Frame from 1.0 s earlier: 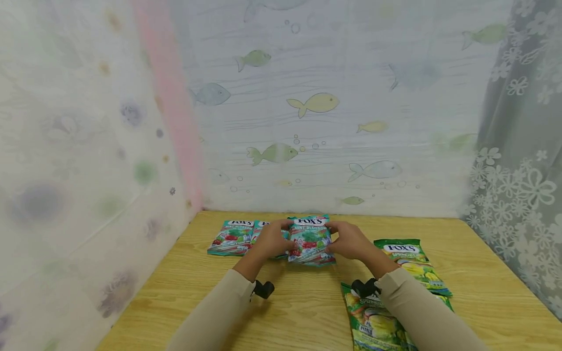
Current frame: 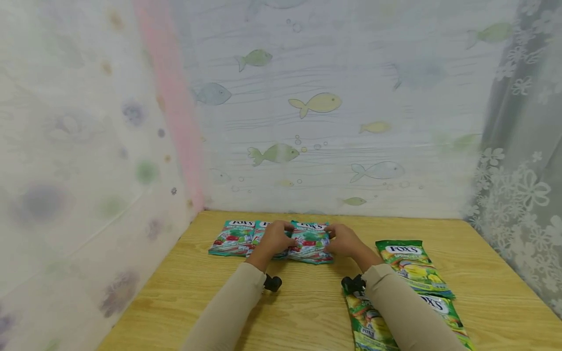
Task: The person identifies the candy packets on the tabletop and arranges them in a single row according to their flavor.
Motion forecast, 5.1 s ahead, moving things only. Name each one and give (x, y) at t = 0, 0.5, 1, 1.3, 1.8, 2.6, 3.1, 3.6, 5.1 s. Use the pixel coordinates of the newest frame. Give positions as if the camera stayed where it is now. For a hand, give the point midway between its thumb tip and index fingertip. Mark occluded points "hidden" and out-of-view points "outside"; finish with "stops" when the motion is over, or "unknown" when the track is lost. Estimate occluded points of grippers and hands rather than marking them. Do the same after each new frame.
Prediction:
left hand: (295, 236) (296, 239) (296, 240) (297, 241) (296, 241) (298, 241) (309, 237) (330, 241) (379, 253)
right hand: (321, 239) (321, 241) (320, 243) (320, 243) (320, 242) (322, 244) (334, 241) (356, 237) (428, 244)

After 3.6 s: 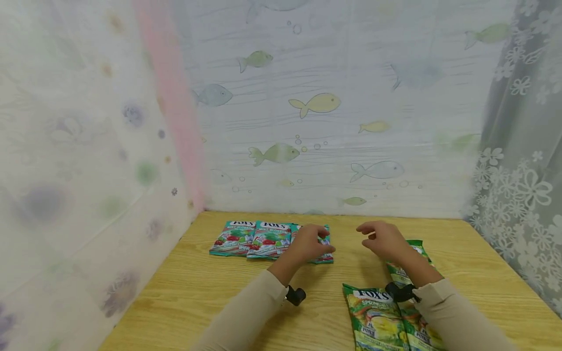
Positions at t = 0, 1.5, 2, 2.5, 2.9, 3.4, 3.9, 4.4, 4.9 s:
green Fox's Spring Tea candy packet: (416, 255) (416, 255) (416, 255) (412, 266) (412, 265) (410, 265) (409, 258) (406, 252) (401, 243)
left hand: (330, 241) (380, 253) (382, 256) (387, 261) (392, 259) (392, 257) (389, 249) (384, 242) (376, 233)
right hand: (357, 237) (429, 243) (434, 248) (423, 256) (421, 259) (420, 253) (420, 246) (417, 239) (411, 233)

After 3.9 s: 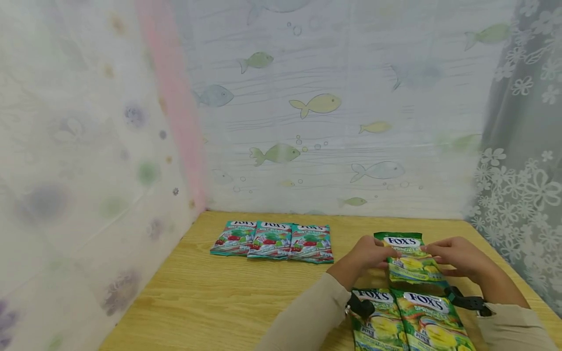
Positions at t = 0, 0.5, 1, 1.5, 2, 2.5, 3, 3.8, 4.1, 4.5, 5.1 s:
green Fox's Spring Tea candy packet: (408, 257) (405, 251) (399, 242) (387, 236) (374, 234) (362, 238) (354, 241) stops
left hand: (389, 250) (384, 242) (376, 233) (365, 228) (351, 225) (342, 228) (336, 233) (336, 237) stops
right hand: (421, 246) (417, 239) (411, 233) (399, 228) (385, 225) (373, 229) (365, 233) (362, 236) (361, 237) (366, 236) (368, 239)

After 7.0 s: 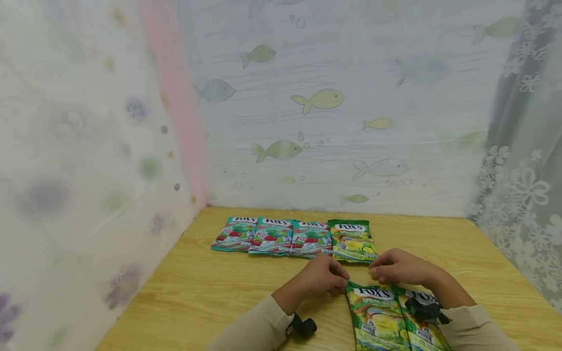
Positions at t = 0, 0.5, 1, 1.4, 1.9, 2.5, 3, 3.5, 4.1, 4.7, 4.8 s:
green Fox's Spring Tea candy packet: (378, 317) (374, 313) (370, 308) (370, 308) (368, 305) (366, 289) (364, 279) (359, 262) (361, 249) (368, 229) (370, 226)
left hand: (346, 282) (342, 276) (336, 272) (338, 274) (343, 274) (347, 282) (346, 276) (333, 263) (339, 257) (347, 233) (349, 229)
right hand: (368, 271) (368, 272) (369, 270) (370, 280) (370, 272) (373, 256) (371, 247) (367, 264) (368, 254) (383, 230) (388, 226)

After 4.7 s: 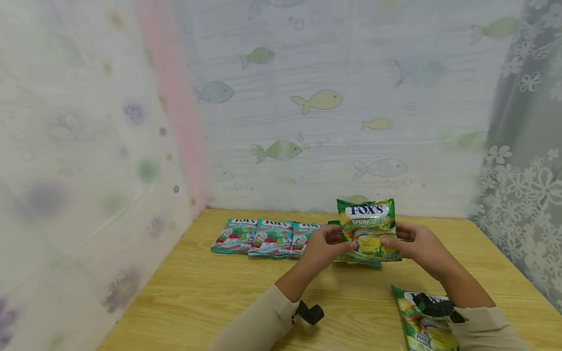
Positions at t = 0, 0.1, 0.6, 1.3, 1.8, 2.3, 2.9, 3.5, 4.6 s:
green Fox's Spring Tea candy packet: (369, 230) (371, 226) (384, 222) (392, 231) (396, 238) (397, 246) (400, 248) stops
left hand: (347, 234) (349, 229) (360, 225) (368, 230) (368, 238) (371, 242) (369, 245) (375, 246) (382, 251)
right hand: (383, 230) (388, 226) (399, 221) (407, 231) (412, 238) (414, 245) (417, 246) (416, 247) (423, 246)

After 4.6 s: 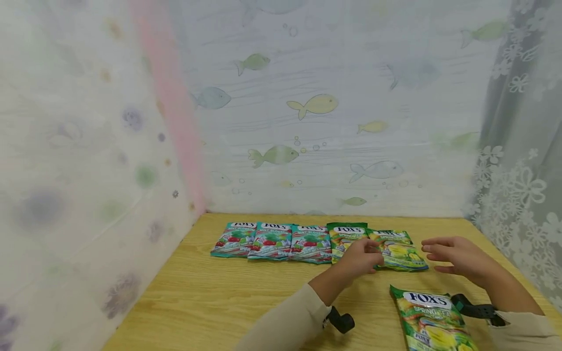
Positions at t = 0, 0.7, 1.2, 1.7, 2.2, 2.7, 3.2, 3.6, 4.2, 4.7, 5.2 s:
green Fox's Spring Tea candy packet: (432, 322) (432, 322) (432, 322) (431, 321) (425, 316) (426, 314) (431, 298) (431, 273) (424, 243) (425, 235) (431, 240)
left hand: (380, 251) (380, 280) (396, 302) (399, 303) (393, 307) (395, 300) (400, 282) (400, 263) (399, 242) (404, 239) (410, 241)
right hand: (420, 245) (463, 293) (462, 314) (451, 309) (444, 304) (442, 305) (444, 286) (444, 261) (446, 239) (445, 232) (455, 236)

